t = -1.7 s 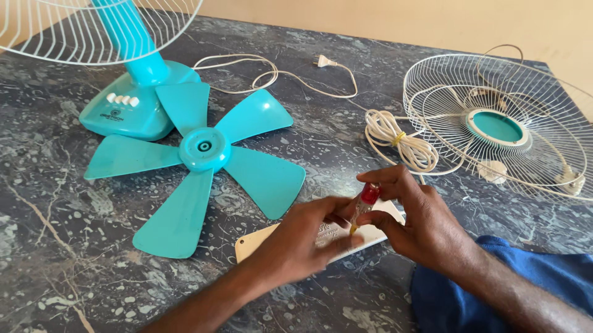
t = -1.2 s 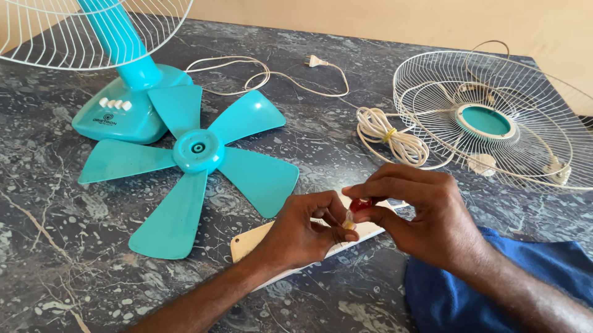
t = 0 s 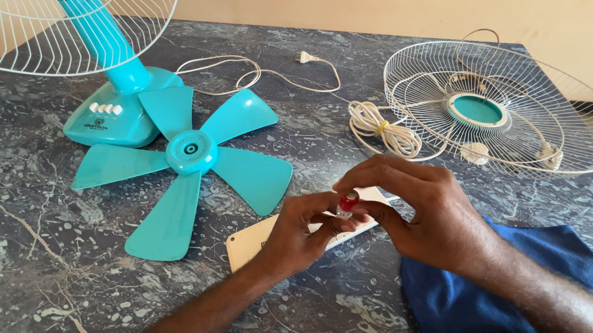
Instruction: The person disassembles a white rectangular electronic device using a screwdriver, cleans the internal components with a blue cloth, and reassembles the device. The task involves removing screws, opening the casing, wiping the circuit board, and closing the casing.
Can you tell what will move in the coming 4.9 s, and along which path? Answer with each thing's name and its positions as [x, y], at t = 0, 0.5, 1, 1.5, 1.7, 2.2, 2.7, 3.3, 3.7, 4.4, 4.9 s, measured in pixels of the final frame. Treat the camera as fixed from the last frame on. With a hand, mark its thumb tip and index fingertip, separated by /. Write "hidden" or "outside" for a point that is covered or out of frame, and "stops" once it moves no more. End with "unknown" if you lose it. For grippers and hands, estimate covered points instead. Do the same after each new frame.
screwdriver with red cap and yellow shaft: [345, 209] [347, 211] [341, 214] [345, 207] [327, 210] [372, 194] [338, 275] [315, 290] [315, 290] [320, 260] [322, 257]
cream power strip back cover: [309, 231] [309, 231] [309, 231] [309, 231] [309, 231] [309, 231] [348, 238] [349, 238] [354, 236] [361, 234] [363, 233]
white power strip body with wiring: [311, 239] [311, 239] [311, 239] [311, 239] [311, 239] [311, 239] [348, 242] [349, 243] [354, 241] [361, 239] [363, 238]
left hand: [355, 226]/[358, 210] [351, 221]/[341, 208] [354, 232]/[347, 207] [347, 228]/[346, 203] [353, 235]/[335, 206] [316, 254]/[331, 197] [344, 258]/[359, 212] [344, 256]/[358, 212] [345, 265]/[357, 213] [306, 268]/[319, 255] [318, 272]/[331, 262]
right hand: [364, 209]/[347, 187] [356, 238]/[343, 207] [345, 219]/[334, 196] [358, 209]/[339, 186] [337, 235]/[324, 194] [385, 194]/[398, 149] [354, 285]/[364, 242] [327, 308]/[328, 264] [326, 309]/[321, 271] [321, 278]/[322, 236] [340, 257]/[308, 232]

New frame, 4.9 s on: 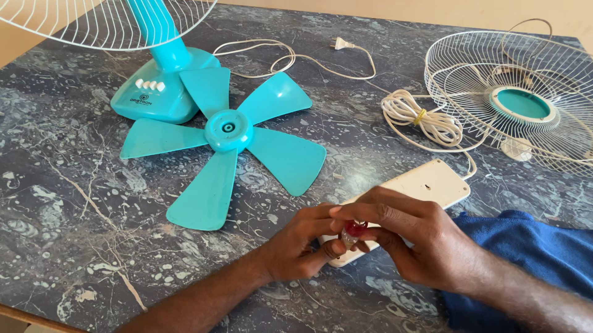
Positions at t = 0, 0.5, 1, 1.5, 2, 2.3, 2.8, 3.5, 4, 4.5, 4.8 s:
screwdriver with red cap and yellow shaft: [350, 235] [353, 237] [349, 235] [354, 233] [350, 230] [356, 236] [350, 232] [354, 227] [378, 190] [350, 205] [344, 204]
left hand: [347, 249]/[357, 242] [353, 261]/[362, 235] [355, 254]/[352, 232] [357, 260]/[351, 231] [358, 261]/[348, 228] [352, 248]/[355, 225] [353, 254]/[357, 232] [350, 246]/[360, 215] [341, 271]/[333, 191] [346, 286]/[333, 216] [346, 287]/[331, 218]
right hand: [368, 236]/[338, 209] [366, 238]/[350, 222] [369, 248]/[359, 233] [363, 263]/[365, 223] [357, 257]/[359, 230] [374, 249]/[357, 217] [376, 243]/[359, 220] [371, 243]/[351, 206] [390, 194]/[396, 168] [359, 209]/[364, 189] [353, 209]/[361, 187]

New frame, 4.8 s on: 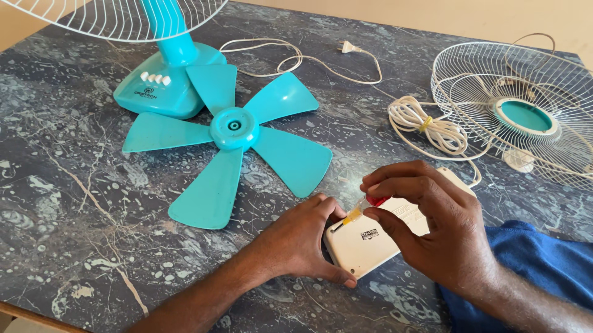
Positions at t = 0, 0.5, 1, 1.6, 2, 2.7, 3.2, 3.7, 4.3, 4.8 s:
screwdriver with red cap and yellow shaft: [359, 209] [355, 201] [352, 197] [348, 207] [350, 211] [355, 211] [355, 216] [360, 202] [356, 206] [353, 200]
cream power strip back cover: [403, 222] [401, 222] [403, 221] [404, 222] [408, 223] [416, 222] [420, 223] [421, 222] [417, 219] [417, 218]
white power strip body with wiring: [402, 226] [400, 226] [402, 225] [403, 226] [407, 227] [415, 226] [419, 227] [420, 226] [416, 223] [416, 222]
left hand: [353, 292]/[337, 222] [351, 291]/[335, 224] [353, 292]/[330, 208] [351, 282]/[337, 212] [342, 229]/[350, 220] [371, 286]/[358, 199] [373, 279]/[362, 211] [374, 280]/[360, 196] [372, 277]/[353, 205] [372, 276]/[356, 197]
right hand: [367, 215]/[378, 193] [362, 204]/[367, 180] [359, 202]/[359, 174] [356, 218]/[353, 186] [357, 220]/[352, 190] [347, 230]/[353, 194] [358, 222]/[338, 209] [370, 204]/[360, 180] [373, 218]/[357, 200] [371, 230]/[362, 193]

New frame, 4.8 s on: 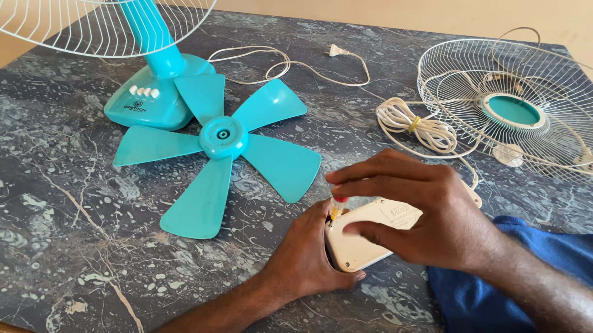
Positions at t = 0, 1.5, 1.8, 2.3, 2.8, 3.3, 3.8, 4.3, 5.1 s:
screwdriver with red cap and yellow shaft: [337, 203] [347, 196] [346, 198] [413, 145] [415, 167] [417, 181] [427, 177] [437, 174] [434, 179]
cream power strip back cover: [403, 219] [404, 219] [403, 218] [381, 199] [382, 200] [372, 201] [375, 198] [377, 197] [360, 202]
white power strip body with wiring: [402, 223] [403, 222] [402, 222] [383, 209] [384, 211] [372, 223] [376, 223] [376, 218] [362, 213]
left hand: [364, 279]/[347, 200] [362, 277]/[345, 200] [363, 275]/[348, 199] [331, 244]/[324, 182] [330, 238]/[319, 177] [329, 232]/[316, 175] [332, 228]/[316, 174] [332, 230]/[316, 176] [399, 219]/[383, 157]
right hand: [357, 233]/[345, 196] [361, 204]/[344, 176] [351, 207]/[332, 184] [428, 132]/[422, 93] [421, 168]/[401, 155] [410, 221]/[389, 168] [412, 219]/[389, 164] [429, 214]/[404, 158] [429, 215]/[408, 163]

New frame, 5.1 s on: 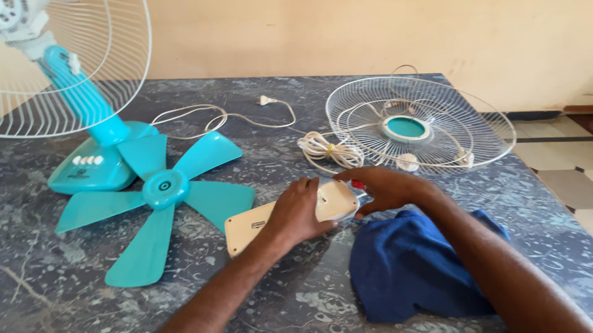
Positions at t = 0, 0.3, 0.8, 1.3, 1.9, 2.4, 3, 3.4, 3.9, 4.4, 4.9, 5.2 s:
screwdriver with red cap and yellow shaft: [359, 188] [358, 186] [360, 190] [361, 185] [356, 190] [353, 189] [366, 154] [351, 152] [351, 153] [344, 152] stops
cream power strip back cover: [292, 217] [288, 210] [283, 215] [279, 214] [279, 206] [280, 196] [288, 217] stops
white power strip body with wiring: [296, 227] [292, 220] [287, 225] [284, 229] [284, 223] [279, 213] [289, 226] stops
left hand: [334, 227]/[314, 176] [331, 220]/[311, 175] [320, 227]/[311, 180] [324, 219]/[312, 183] [323, 204]/[310, 185] [315, 190]/[309, 179] [332, 231]/[319, 180] stops
right hand: [360, 219]/[336, 178] [355, 213]/[339, 175] [357, 207]/[348, 193] [362, 199]/[342, 179] [356, 205]/[340, 176] [341, 205]/[337, 168] [364, 140]/[360, 124] [351, 145]/[352, 124] [348, 150]/[354, 128] [347, 147]/[344, 126] [350, 146]/[346, 127] [350, 144]/[343, 120]

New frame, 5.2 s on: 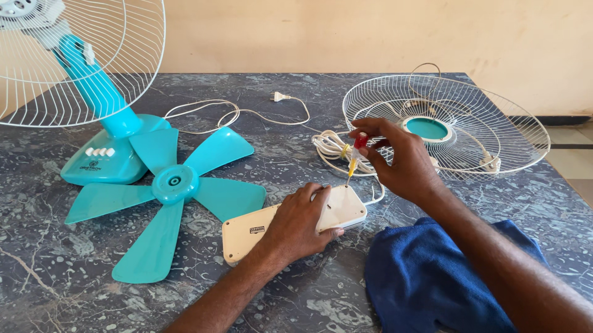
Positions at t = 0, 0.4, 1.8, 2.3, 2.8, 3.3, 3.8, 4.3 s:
screwdriver with red cap and yellow shaft: [356, 155] [357, 158] [381, 181] [389, 229] [417, 230] [409, 231] [388, 238] [376, 257]
cream power strip back cover: [294, 223] [293, 223] [266, 298] outside outside outside stops
left hand: [341, 235]/[326, 188] [340, 233]/[326, 188] [322, 321]/[311, 256] outside/[325, 296] outside/[337, 297] [250, 253]/[240, 225] [241, 262]/[227, 221] [250, 278]/[233, 219]
right hand: [361, 149]/[355, 124] [359, 149]/[355, 125] [396, 170]/[407, 149] [408, 220]/[424, 194] [438, 218]/[451, 194] [429, 223]/[433, 207] [408, 233]/[408, 219] [394, 258]/[388, 246]

